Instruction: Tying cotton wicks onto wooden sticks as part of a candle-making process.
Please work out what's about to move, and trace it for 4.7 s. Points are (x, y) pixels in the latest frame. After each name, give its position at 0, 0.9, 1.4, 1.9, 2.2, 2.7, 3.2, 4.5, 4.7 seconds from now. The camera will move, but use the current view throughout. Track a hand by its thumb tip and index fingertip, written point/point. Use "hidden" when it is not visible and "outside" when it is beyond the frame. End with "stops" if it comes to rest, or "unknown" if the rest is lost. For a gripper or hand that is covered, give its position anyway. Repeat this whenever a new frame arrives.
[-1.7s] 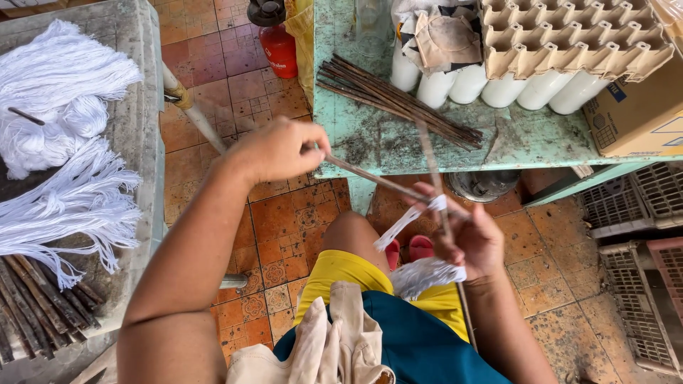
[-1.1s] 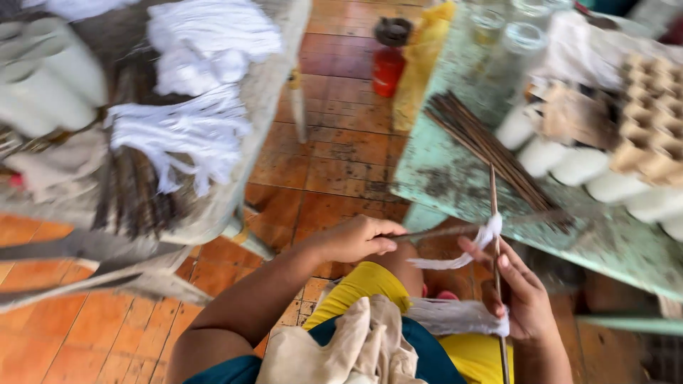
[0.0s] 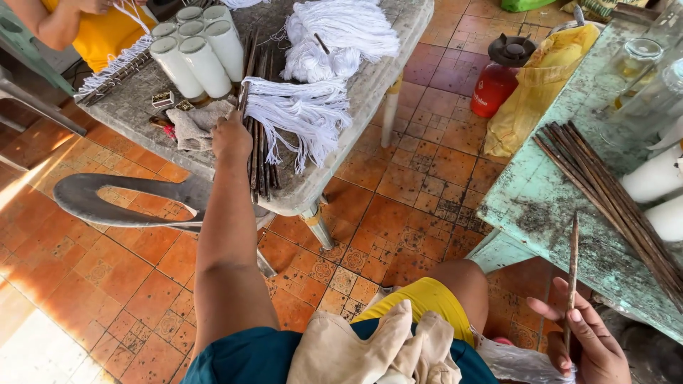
long pointed wooden stick: (569, 320) (518, 231) (519, 211) (570, 213) (586, 218) (596, 223) (594, 227) (577, 220) (577, 222)
large bundle of white wicks: (525, 363) (510, 278) (517, 248) (538, 287) (539, 287) (540, 291) (536, 293) stops
thin brown wooden stick: (244, 96) (271, 117) stops
small bunch of white wicks: (284, 92) (301, 93) (301, 93) hidden hidden hidden hidden hidden hidden
left hand: (236, 136)/(239, 115) (487, 154)/(497, 169) (530, 210)/(551, 200) (556, 272)/(558, 260) (550, 270)/(553, 264) (555, 268)/(553, 272) (554, 271)/(556, 267) (553, 263)/(548, 262) (550, 272)/(546, 264)
right hand: (575, 314)/(559, 283) (568, 325)/(600, 266) (554, 276)/(554, 249) (567, 271)/(565, 262) (566, 276)/(562, 270) (565, 276)/(561, 282) (559, 276)/(556, 282) (559, 280)/(553, 283) (559, 281)/(551, 281)

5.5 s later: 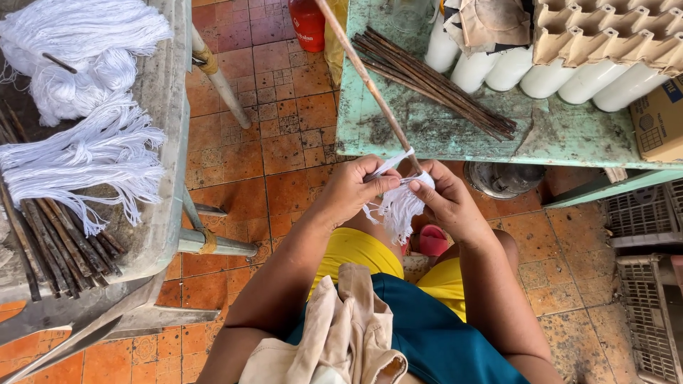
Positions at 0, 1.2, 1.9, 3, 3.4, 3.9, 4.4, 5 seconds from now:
long pointed wooden stick: (395, 128) (375, 129) (394, 124) (393, 127) (384, 128) (381, 129) (402, 127) (400, 125)
small bunch of white wicks: (390, 164) (385, 156) (387, 160) (391, 162) (373, 141) (391, 163) (397, 166) (391, 154)
left hand: (403, 182)/(400, 178) (388, 156)/(392, 159) (400, 184)/(397, 178) (399, 180)/(394, 183) (373, 150)/(382, 149) (407, 187)/(402, 178) (400, 184)/(396, 188) (393, 165)/(393, 166)

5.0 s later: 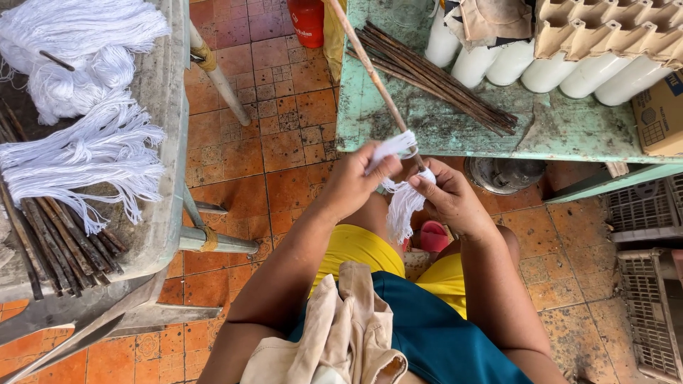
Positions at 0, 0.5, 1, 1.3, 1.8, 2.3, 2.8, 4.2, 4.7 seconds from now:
long pointed wooden stick: (399, 121) (392, 118) (399, 119) (402, 120) (407, 123) (410, 124) (405, 127) (398, 126) (404, 188)
large bundle of white wicks: (407, 202) (401, 204) (405, 200) (405, 199) (406, 201) (407, 200) (408, 203) (408, 210) (415, 235)
small bunch of white wicks: (391, 149) (389, 143) (395, 157) (396, 157) (401, 159) (401, 159) (403, 164) (375, 150) (421, 182)
left hand: (392, 161)/(392, 162) (390, 161)/(390, 166) (398, 175)/(395, 175) (398, 176)/(395, 174) (401, 171)/(393, 181) (402, 171)/(397, 178) (405, 173)/(403, 178) (365, 179)/(373, 170) (358, 144)/(376, 143)
right hand: (412, 178)/(409, 183) (414, 175)/(407, 179) (412, 174)/(412, 178) (408, 176)/(410, 180) (411, 177)/(410, 180) (413, 178)/(413, 179) (409, 178)/(416, 186) (431, 176)/(415, 184) (422, 215)/(412, 219)

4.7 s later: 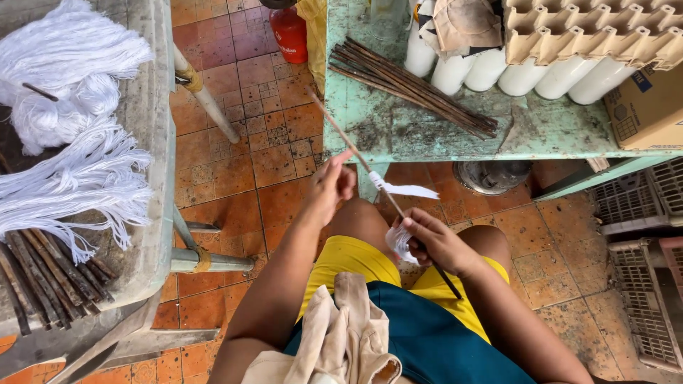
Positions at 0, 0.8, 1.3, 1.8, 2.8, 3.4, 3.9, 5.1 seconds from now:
long pointed wooden stick: (387, 195) (443, 189) (452, 186) (458, 189) (401, 210) (403, 207) (402, 216) (387, 217)
large bundle of white wicks: (401, 241) (443, 246) (464, 235) (457, 237) (424, 289) (425, 289) (415, 283) (392, 257)
thin brown wooden stick: hidden hidden (420, 97) (387, 76) (294, 125) (310, 142) (432, 188) outside
small bunch of white wicks: (403, 189) (450, 165) (457, 166) (469, 163) (390, 223) (392, 224) (388, 210) outside
left hand: (339, 156)/(357, 154) (391, 89)/(404, 102) (404, 98)/(411, 98) (393, 94)/(395, 93) (275, 70)/(256, 89) (325, 128)/(314, 136) (361, 234)/(362, 212) (159, 156)/(177, 149)
right hand: (407, 221)/(397, 226) (447, 182)/(433, 182) (457, 182)/(448, 182) (464, 185)/(460, 177) (419, 225)/(389, 204) (450, 205)/(394, 195) (404, 197)/(388, 202) (363, 184)/(355, 174)

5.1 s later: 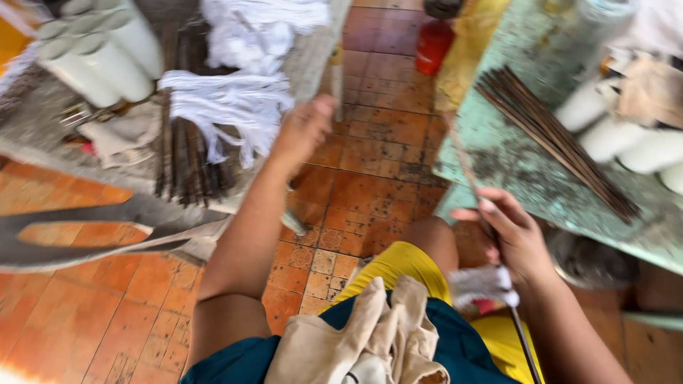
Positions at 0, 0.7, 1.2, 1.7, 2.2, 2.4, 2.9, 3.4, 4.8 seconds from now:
long pointed wooden stick: (495, 245) (516, 183) (556, 193) (553, 197) (551, 200) (547, 200) (546, 199) (549, 197) (540, 197)
large bundle of white wicks: (482, 285) (524, 223) (515, 235) (521, 232) (524, 236) (521, 238) (520, 238) (518, 241) (516, 246)
left hand: (322, 103)/(334, 103) (495, 135)/(503, 145) (521, 205)/(525, 201) (536, 201)/(537, 201) (534, 210)/(531, 216) (536, 217)/(532, 216) (529, 211)/(526, 212) (525, 208)/(521, 212) (514, 192)/(512, 199)
right hand: (486, 204)/(482, 192) (535, 229)/(537, 198) (545, 212)/(543, 211) (539, 220)/(540, 225) (539, 223)/(539, 230) (534, 224)/(537, 230) (531, 224)/(531, 232) (530, 224)/(531, 230) (526, 227)/(526, 228)

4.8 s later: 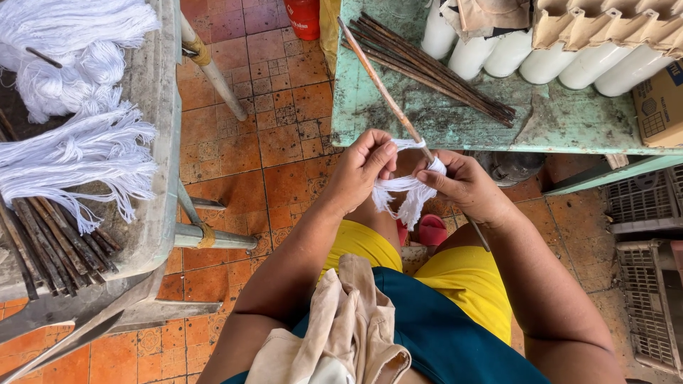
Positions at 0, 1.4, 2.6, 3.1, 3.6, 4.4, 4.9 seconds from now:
left hand: (391, 144)/(394, 150) (413, 173)/(410, 169) (395, 152)/(398, 153) (419, 180)/(413, 170) (423, 182)/(419, 174) (416, 176)/(410, 172) (398, 143)/(404, 146)
right hand: (416, 171)/(416, 172) (418, 164)/(420, 168) (424, 167)/(420, 163) (426, 167)/(426, 161) (420, 167)/(422, 163) (420, 166)/(422, 169) (425, 170)/(425, 170)

